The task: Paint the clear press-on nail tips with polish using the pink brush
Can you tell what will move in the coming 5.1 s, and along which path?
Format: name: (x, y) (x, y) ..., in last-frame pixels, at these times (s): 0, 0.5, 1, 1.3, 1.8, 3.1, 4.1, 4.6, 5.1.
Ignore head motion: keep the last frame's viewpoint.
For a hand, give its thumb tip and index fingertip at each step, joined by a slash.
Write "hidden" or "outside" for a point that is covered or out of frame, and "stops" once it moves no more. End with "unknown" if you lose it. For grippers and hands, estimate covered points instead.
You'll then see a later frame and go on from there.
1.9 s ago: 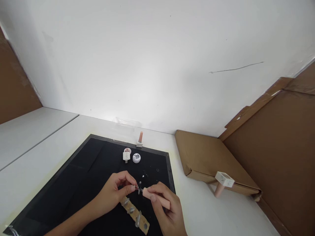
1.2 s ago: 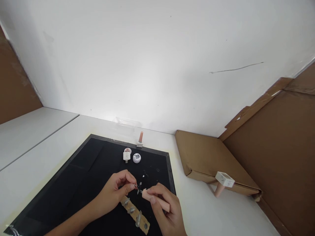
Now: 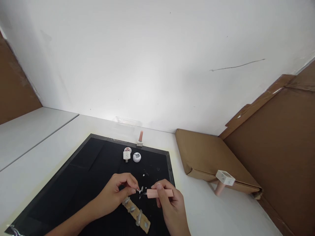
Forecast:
pink polish brush: (158, 193) (158, 191) (159, 188) (159, 199) (159, 188) (159, 183) (156, 187) stops
clear nail tip on metal holder: (140, 191) (140, 192) (141, 192) (141, 191) (141, 192) (121, 172) outside outside (147, 235)
left hand: (137, 187)/(135, 193) (138, 187)/(134, 193) (137, 187)/(134, 193) (137, 188)/(134, 193) (137, 188)/(133, 193) (121, 173)/(124, 175) outside outside (144, 234)/(146, 234)
right hand: (157, 180)/(151, 193) (156, 181)/(151, 189) (159, 180)/(153, 186) (157, 186)/(152, 197) (158, 181)/(152, 185) (159, 176)/(154, 180) (157, 178)/(152, 183) stops

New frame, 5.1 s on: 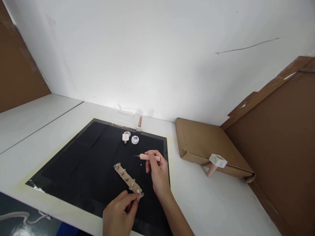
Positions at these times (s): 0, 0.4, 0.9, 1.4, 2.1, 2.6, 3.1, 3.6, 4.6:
pink polish brush: (148, 157) (148, 157) (148, 158) (148, 158) (148, 158) (148, 158) (148, 158) (149, 158) (154, 154)
clear nail tip on metal holder: (140, 196) (140, 192) (139, 192) (139, 192) (140, 190) stops
clear nail tip on metal holder: (132, 184) (132, 184) (132, 184) (132, 184) (132, 184) (133, 184) (133, 188) (115, 175) (127, 155)
left hand: (137, 195)/(139, 196) (136, 194)/(140, 194) (137, 196)/(138, 196) (138, 195)/(140, 198) (134, 194)/(139, 194) (130, 187)/(133, 181) (130, 187)/(136, 188) (116, 177)/(118, 175) (126, 152)/(131, 153)
right hand: (150, 149)/(145, 156) (150, 148)/(144, 156) (149, 149)/(145, 156) (148, 150)/(144, 156) (149, 149)/(144, 156) (149, 149)/(145, 156) (149, 149)/(144, 156) (149, 149)/(145, 157) (155, 146)/(150, 154)

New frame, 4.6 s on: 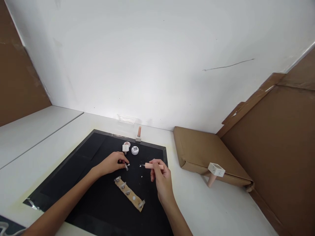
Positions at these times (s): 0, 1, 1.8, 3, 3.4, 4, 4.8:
pink polish brush: (153, 166) (153, 164) (151, 163) (139, 158) (136, 160) (135, 161) (140, 158)
clear nail tip on metal holder: (127, 167) (133, 167) (131, 164) stops
left hand: (125, 164)/(130, 164) (130, 164)/(132, 165) (121, 150)/(124, 139) (124, 146)/(125, 144) (125, 149)/(126, 143) (125, 150)/(126, 143) (122, 146)/(123, 143)
right hand: (153, 157)/(149, 165) (154, 155)/(150, 164) (151, 154)/(148, 163) (137, 160)/(133, 153) (135, 162)/(130, 154) (134, 163)/(130, 155) (139, 157)/(136, 156)

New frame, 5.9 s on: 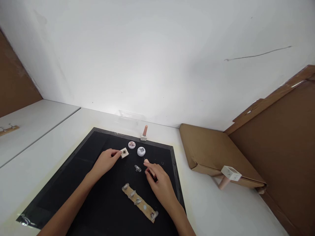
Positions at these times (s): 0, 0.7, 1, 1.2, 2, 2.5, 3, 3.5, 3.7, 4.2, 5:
pink polish brush: (149, 167) (154, 168) (156, 169) (157, 169) (160, 166) (160, 166) (161, 166) (161, 168) (163, 166) (159, 169) (157, 170)
clear nail tip on metal holder: (138, 168) (138, 168) (138, 168) (138, 168) (138, 168) (138, 168) (138, 168) (137, 169) (131, 170) (142, 217) (144, 205)
square white polish bottle: (124, 153) (124, 153) (126, 156) (129, 156) (133, 150) stops
left hand: (121, 151)/(123, 154) (123, 157)/(124, 152) (124, 158)/(126, 152) (126, 160)/(128, 154) (128, 149)/(135, 150) (122, 150)/(133, 147) (131, 171)/(140, 157) (136, 170)/(142, 160) (131, 171)/(134, 159) (139, 220)/(138, 206) (139, 213)/(141, 200)
right hand: (149, 171)/(141, 164) (153, 171)/(145, 165) (154, 172)/(147, 164) (156, 172)/(148, 166) (158, 170)/(151, 162) (159, 170)/(151, 164) (159, 171)/(153, 164) (159, 171)/(152, 163) (161, 170)/(154, 163) (158, 173)/(151, 167) (156, 174)/(148, 167)

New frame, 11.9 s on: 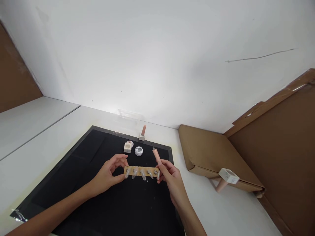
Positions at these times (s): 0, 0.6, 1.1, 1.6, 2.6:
wooden nail tip stand: (142, 172) (141, 176) (140, 177) stops
left hand: (126, 174)/(128, 157) (125, 176)/(130, 162) (123, 177)/(130, 163) (124, 177)/(131, 162) (126, 151)/(127, 144)

